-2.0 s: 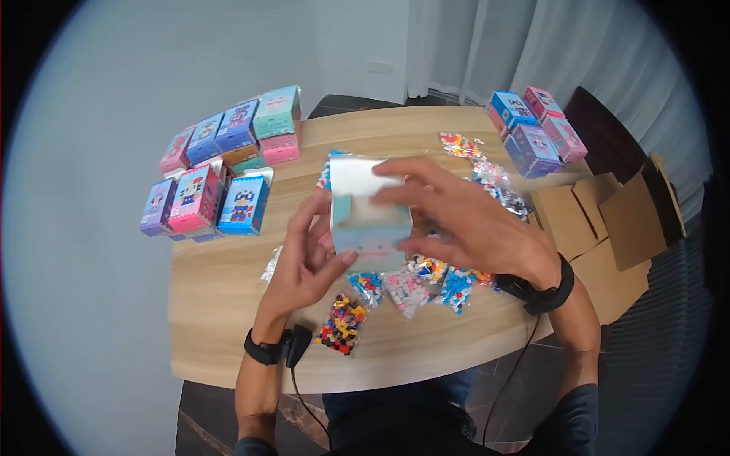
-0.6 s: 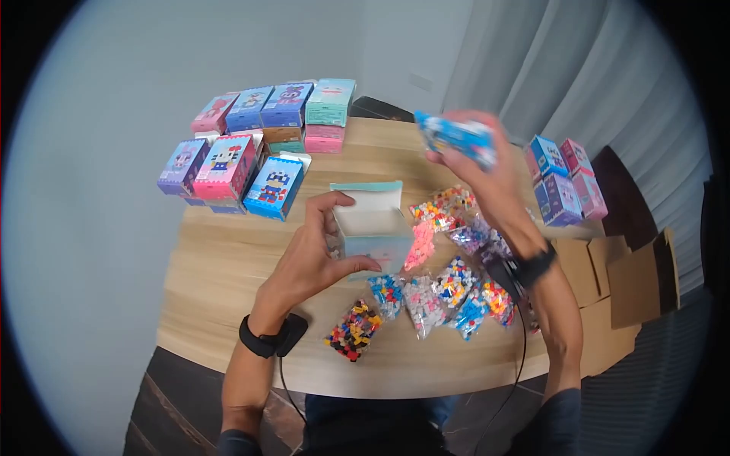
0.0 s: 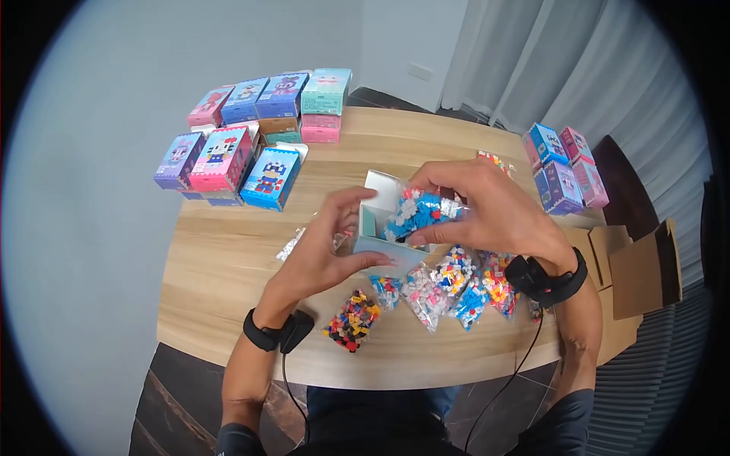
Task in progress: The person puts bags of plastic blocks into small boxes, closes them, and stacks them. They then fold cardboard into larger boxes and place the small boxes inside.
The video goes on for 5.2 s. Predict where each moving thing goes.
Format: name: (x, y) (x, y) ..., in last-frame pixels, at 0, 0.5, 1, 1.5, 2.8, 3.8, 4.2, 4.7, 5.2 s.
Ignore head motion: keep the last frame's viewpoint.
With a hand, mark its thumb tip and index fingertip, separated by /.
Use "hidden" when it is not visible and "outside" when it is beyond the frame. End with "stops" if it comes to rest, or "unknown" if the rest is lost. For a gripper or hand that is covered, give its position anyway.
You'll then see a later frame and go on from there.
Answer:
mint-green small box: (388, 237) (393, 251) (384, 238) (398, 243) (400, 229) (405, 241) (418, 258) (564, 119) (561, 132)
bag of blue and white blocks: (422, 213) (417, 227) (392, 230) (404, 241) hidden hidden hidden hidden hidden
left hand: (387, 262)/(371, 193) (383, 279)/(381, 234) (382, 272)/(362, 223) (392, 270)/(385, 216) (396, 258)/(373, 177) (407, 278)/(390, 188) (400, 293)/(391, 198) (379, 241)/(398, 195) (341, 203)/(332, 163)
right hand: (422, 238)/(419, 194) (417, 243)/(411, 203) (436, 215)/(426, 193) (410, 233)/(425, 180) (423, 211)/(407, 184) (414, 226)/(405, 174) (432, 296)/(402, 256) (558, 128)/(573, 121) (533, 136)/(546, 124)

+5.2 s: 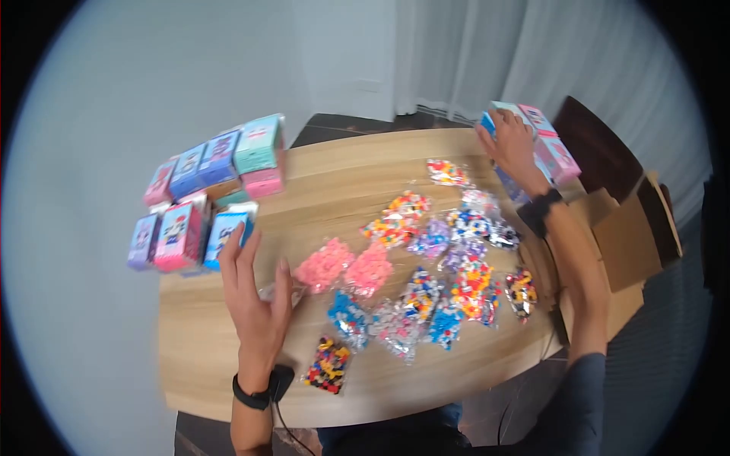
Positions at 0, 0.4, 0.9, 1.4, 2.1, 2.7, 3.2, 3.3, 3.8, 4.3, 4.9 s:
mint-green small box: (259, 142) (266, 133) (276, 156) (280, 225) (385, 224) (370, 258) (379, 234) (377, 233) (376, 236) (338, 217) (336, 228)
pink box with bear picture: (263, 177) (265, 175) (268, 172) (271, 169) (317, 183) stops
left hand: (279, 266)/(258, 233) (292, 155)/(267, 112) (282, 191)/(276, 156) (275, 251)/(289, 196) (402, 289)/(315, 189) (353, 256)/(289, 171) (400, 284)/(338, 190) (386, 276)/(337, 193) (377, 280)/(336, 190) (297, 212)/(283, 196) (370, 298)/(351, 219)
right hand: (479, 129)/(490, 111) (403, 267)/(392, 230) (441, 313)/(443, 264) (413, 296)/(412, 256) (400, 283)/(433, 230) (377, 270)/(390, 188) (420, 209)/(408, 173) (412, 216)/(400, 171) (415, 226)/(392, 174) (415, 212)/(395, 168) (384, 259)/(386, 217)

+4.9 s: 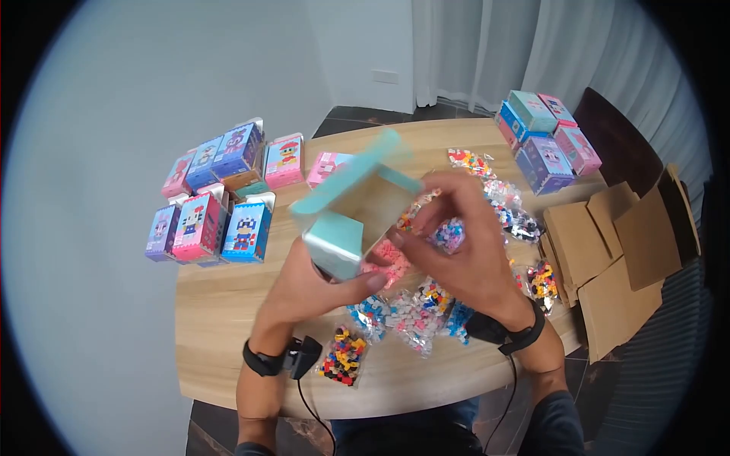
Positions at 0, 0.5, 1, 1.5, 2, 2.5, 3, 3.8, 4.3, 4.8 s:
mint-green small box: (354, 217) (391, 268) (396, 264) (378, 228) (368, 226) (379, 254) (384, 260) (369, 241) (377, 241) (366, 196)
bag of red, white and yellow blocks: (409, 224) (409, 224) (409, 224) (409, 224) (433, 197) (425, 198) (423, 217) hidden hidden hidden
left hand: (385, 287)/(367, 207) (376, 321)/(385, 253) (377, 298)/(362, 227) (380, 268)/(338, 197) (374, 267)/(341, 188) (378, 297)/(362, 206) (384, 297)/(369, 199) (380, 256)/(339, 181) (363, 232)/(326, 175) (365, 217)/(352, 195)
right hand: (400, 247)/(403, 203) (425, 326)/(402, 281) (428, 305)/(439, 255) (448, 204)/(450, 170) (446, 211)/(437, 186) (445, 181)/(459, 164) (447, 191)/(471, 177) (412, 215)/(417, 132) (394, 181)/(384, 155) (437, 160)/(424, 144)

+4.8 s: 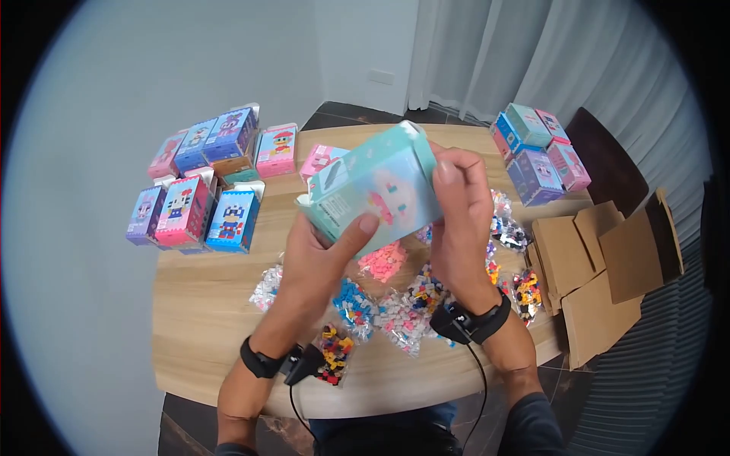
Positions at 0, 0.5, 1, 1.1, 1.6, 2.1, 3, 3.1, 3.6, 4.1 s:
mint-green small box: (374, 192) (372, 195) (362, 200) (361, 187) (321, 234) (344, 245) (360, 228) (347, 221) (527, 140) (551, 158)
left hand: (372, 213)/(355, 190) (327, 200)/(312, 167) (300, 198)/(303, 166) (296, 192)/(308, 159) (317, 245)/(315, 159) (313, 210)/(342, 174) (317, 197)/(327, 175) (308, 192)/(317, 173) (348, 211)/(351, 174) (333, 251)/(326, 222)
right hand: (453, 163)/(438, 146) (453, 174)/(429, 137) (407, 212)/(428, 148) (385, 228)/(418, 164) (348, 255)/(361, 169) (357, 245)/(361, 176) (361, 229)/(377, 163) (342, 249)/(344, 180) (525, 157)/(537, 129) (537, 148)/(544, 142)

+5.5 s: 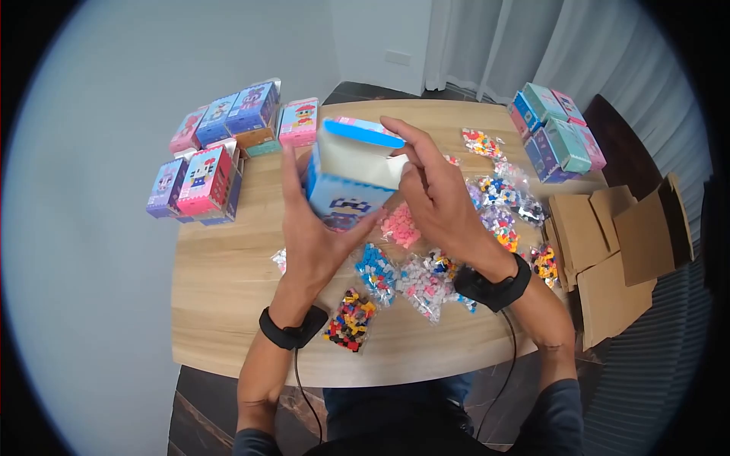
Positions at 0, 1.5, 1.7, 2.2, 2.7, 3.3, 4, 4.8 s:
blue box with duck picture: (351, 182) (383, 222) (381, 224) (377, 220) (371, 219) (338, 190) (580, 104) (554, 95)
bag of pink blocks: (400, 226) (417, 189) (382, 203) hidden hidden hidden hidden hidden
left hand: (380, 216)/(295, 145) (384, 244)/(361, 183) (386, 240)/(353, 169) (371, 223)/(352, 163) (351, 205)/(328, 161) (300, 185)/(293, 174) (353, 199)/(351, 176) (355, 202)/(360, 188)
right hand: (403, 168)/(390, 122) (439, 187)/(422, 158) (398, 232)/(396, 202) (395, 167)/(380, 137) (390, 165)/(367, 150) (351, 251)/(343, 178) (578, 115)/(587, 100) (579, 171)/(569, 129)

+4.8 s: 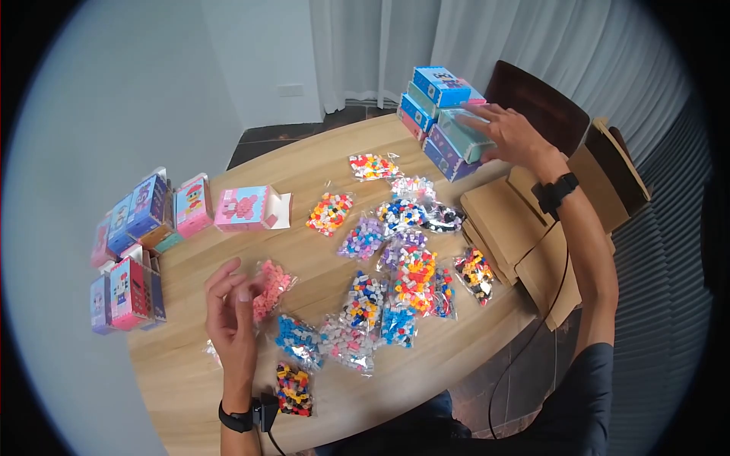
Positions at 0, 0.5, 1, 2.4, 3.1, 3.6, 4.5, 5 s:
mint-green small box: (465, 133) (455, 134) (443, 146) stops
pink Hello Kitty box: (128, 292) (128, 292) (150, 277) (263, 315) (255, 306) (253, 293) (280, 310) (272, 327)
bag of orange, yellow and red blocks: (328, 212) (328, 212) (328, 212) hidden hidden (321, 217) (328, 165) (278, 299)
left hand: (242, 292)/(243, 275) (204, 291)/(183, 269) (169, 303)/(103, 265) (244, 303)/(214, 266) (279, 323)/(255, 297) (272, 315)/(218, 268) (289, 332)/(240, 282) (294, 342)/(238, 283)
right hand: (488, 155)/(463, 116) (479, 161)/(454, 129) (346, 332)/(313, 256) (266, 270)/(268, 253) (266, 292)/(258, 244) (324, 236)/(324, 212) (328, 181)/(318, 150) (287, 314)/(264, 278)

